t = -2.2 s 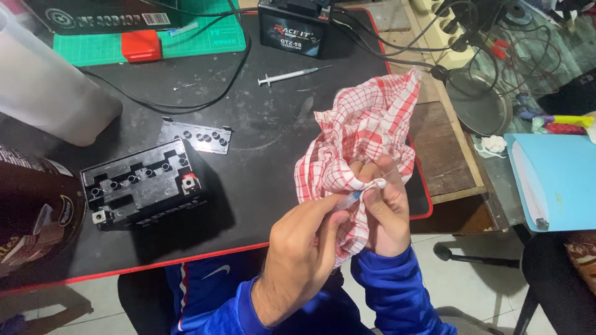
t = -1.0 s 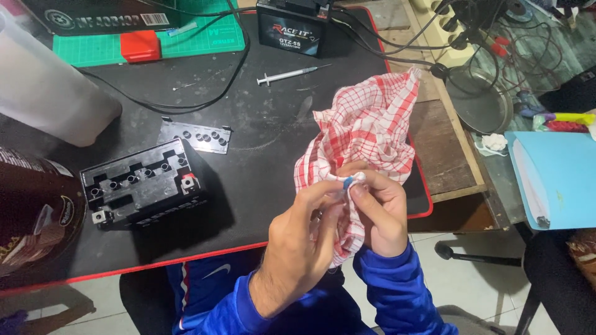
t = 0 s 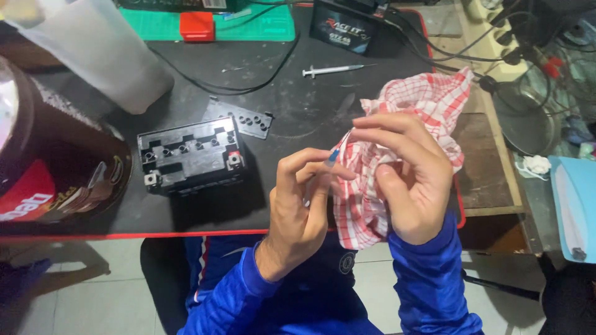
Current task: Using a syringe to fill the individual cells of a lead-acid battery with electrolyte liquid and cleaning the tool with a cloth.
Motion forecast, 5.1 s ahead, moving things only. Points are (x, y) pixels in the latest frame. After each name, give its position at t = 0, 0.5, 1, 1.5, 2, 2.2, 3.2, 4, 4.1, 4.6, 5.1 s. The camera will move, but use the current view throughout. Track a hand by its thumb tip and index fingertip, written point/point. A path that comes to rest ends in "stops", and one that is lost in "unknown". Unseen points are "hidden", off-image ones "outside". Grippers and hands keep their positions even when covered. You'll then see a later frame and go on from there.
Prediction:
syringe with blue needle hub: (319, 177) (296, 182) (296, 187) (299, 191) (293, 192) (293, 193) (285, 267) (280, 258) (278, 260) (287, 267) (292, 250)
left hand: (322, 179)/(323, 158) (303, 179)/(299, 166) (300, 190)/(296, 168) (297, 175)/(299, 164) (296, 170)/(295, 170) (293, 168)/(296, 172) (267, 231)/(267, 241) (261, 240)/(260, 240) (259, 240)/(260, 244) (267, 249)/(269, 249) (225, 285)/(239, 265)
right hand: (377, 163)/(355, 136) (357, 172)/(352, 152) (303, 173)/(303, 167) (300, 177)/(306, 174) (297, 184)/(301, 174) (294, 183)/(299, 176) (288, 250)/(281, 234) (273, 251)/(269, 253) (274, 253)/(275, 262) (294, 260)/(282, 269) (292, 244)/(284, 234)

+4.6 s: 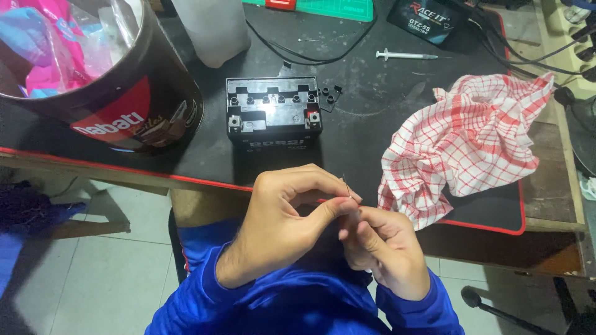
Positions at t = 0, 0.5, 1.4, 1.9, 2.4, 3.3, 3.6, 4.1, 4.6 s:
syringe with blue needle hub: (359, 228) (363, 214) (362, 211) (365, 213) (364, 210) (382, 214) (379, 215) (419, 211) (423, 201)
left hand: (351, 202)/(354, 202) (318, 223)/(331, 207) (350, 192)/(349, 190) (354, 193)/(352, 195) (352, 190)/(350, 192) (373, 191)/(372, 189) (369, 189)/(370, 191) (381, 172)/(378, 162) (415, 179)/(416, 169)
right hand: (362, 226)/(341, 236) (362, 209)/(358, 197) (357, 200)/(360, 191) (363, 205)/(364, 201) (356, 201)/(359, 197) (368, 203)/(374, 198) (367, 205)/(371, 200) (417, 216)/(402, 210) (417, 204)/(412, 199)

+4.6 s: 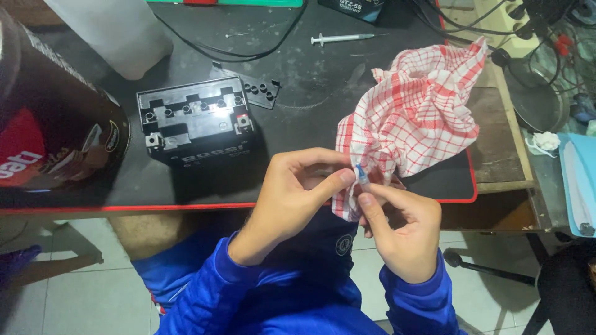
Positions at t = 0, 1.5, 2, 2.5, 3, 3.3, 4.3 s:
red and white checkered cloth: (412, 118) (416, 117) (418, 117) (417, 117) (414, 120) (397, 122) (391, 131)
syringe with blue needle hub: (368, 193) (364, 203) (380, 197) (384, 203) (393, 200) (402, 208) (374, 214)
left hand: (352, 175)/(354, 163) (352, 176)/(350, 177) (351, 179)/(352, 175) (347, 173)/(346, 169) (360, 187)/(335, 139) (317, 161)/(325, 171) (344, 181)/(348, 162)
right hand: (362, 197)/(358, 192) (354, 191)/(359, 185) (369, 187)/(373, 181) (371, 194)/(376, 187) (393, 201)/(377, 190) (395, 201)/(393, 186) (349, 205)/(356, 194)

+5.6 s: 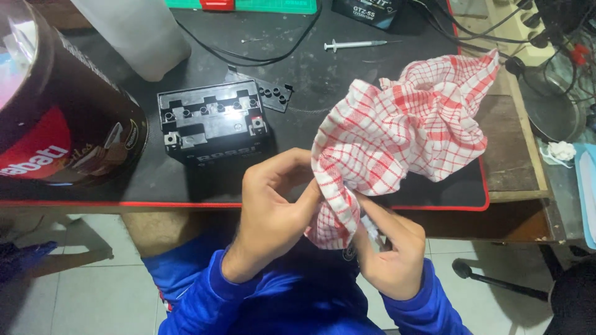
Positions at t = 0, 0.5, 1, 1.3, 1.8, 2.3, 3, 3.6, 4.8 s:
red and white checkered cloth: (396, 135) (402, 136) (407, 132) (406, 129) (411, 129) (409, 131) (410, 129) (419, 135) (406, 134)
left hand: (334, 177)/(336, 172) (341, 179)/(351, 171) (349, 174)/(363, 164) (346, 168)/(361, 159) (356, 180)/(365, 185) (347, 176)/(362, 169) (359, 175)/(367, 174) (370, 186)/(388, 181) (363, 167)/(374, 158)
right hand: (349, 220)/(354, 198) (366, 220)/(376, 214) (365, 222)/(377, 231) (361, 220)/(371, 222) (357, 210)/(371, 208) (357, 214)/(374, 213) (352, 227)/(370, 207) (348, 243)/(381, 232) (343, 248)/(349, 254)

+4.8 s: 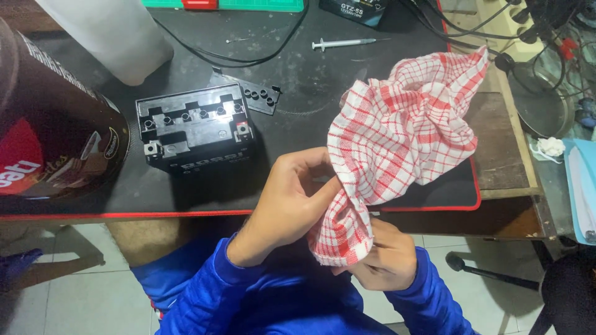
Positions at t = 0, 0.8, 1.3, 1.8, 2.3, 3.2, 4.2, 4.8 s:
left hand: (353, 174)/(363, 164) (356, 183)/(364, 177) (345, 185)/(357, 177) (347, 182)/(347, 172) (338, 182)/(358, 173) (341, 182)/(361, 176) (343, 176)/(351, 169) (346, 168)/(351, 163)
right hand: (335, 255)/(340, 261) (361, 232)/(356, 204) (353, 228)/(348, 215) (346, 215)/(362, 197) (360, 227)/(365, 201) (360, 238)/(362, 202) (376, 207)/(374, 192) (382, 201)/(375, 196)

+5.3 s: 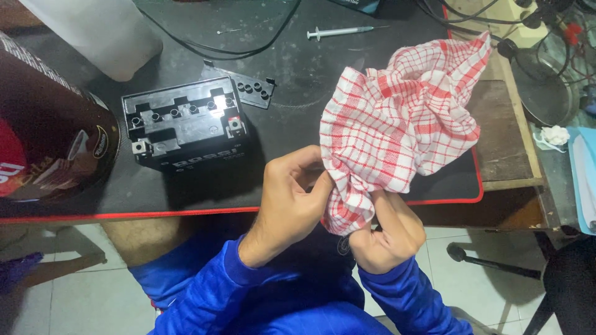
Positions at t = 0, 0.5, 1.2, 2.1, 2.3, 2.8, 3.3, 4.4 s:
left hand: (341, 166)/(350, 161) (340, 174)/(346, 165) (342, 169)/(346, 159) (335, 165)/(339, 156) (336, 165)/(340, 156) (335, 165)/(345, 156) (333, 169)/(338, 158) (331, 168)/(342, 161)
right hand: (361, 189)/(365, 188) (371, 186)/(365, 191) (374, 189)/(370, 190) (367, 188)/(361, 191) (371, 186)/(362, 193) (360, 189)/(352, 194) (359, 205)/(352, 195) (346, 201)/(340, 202)

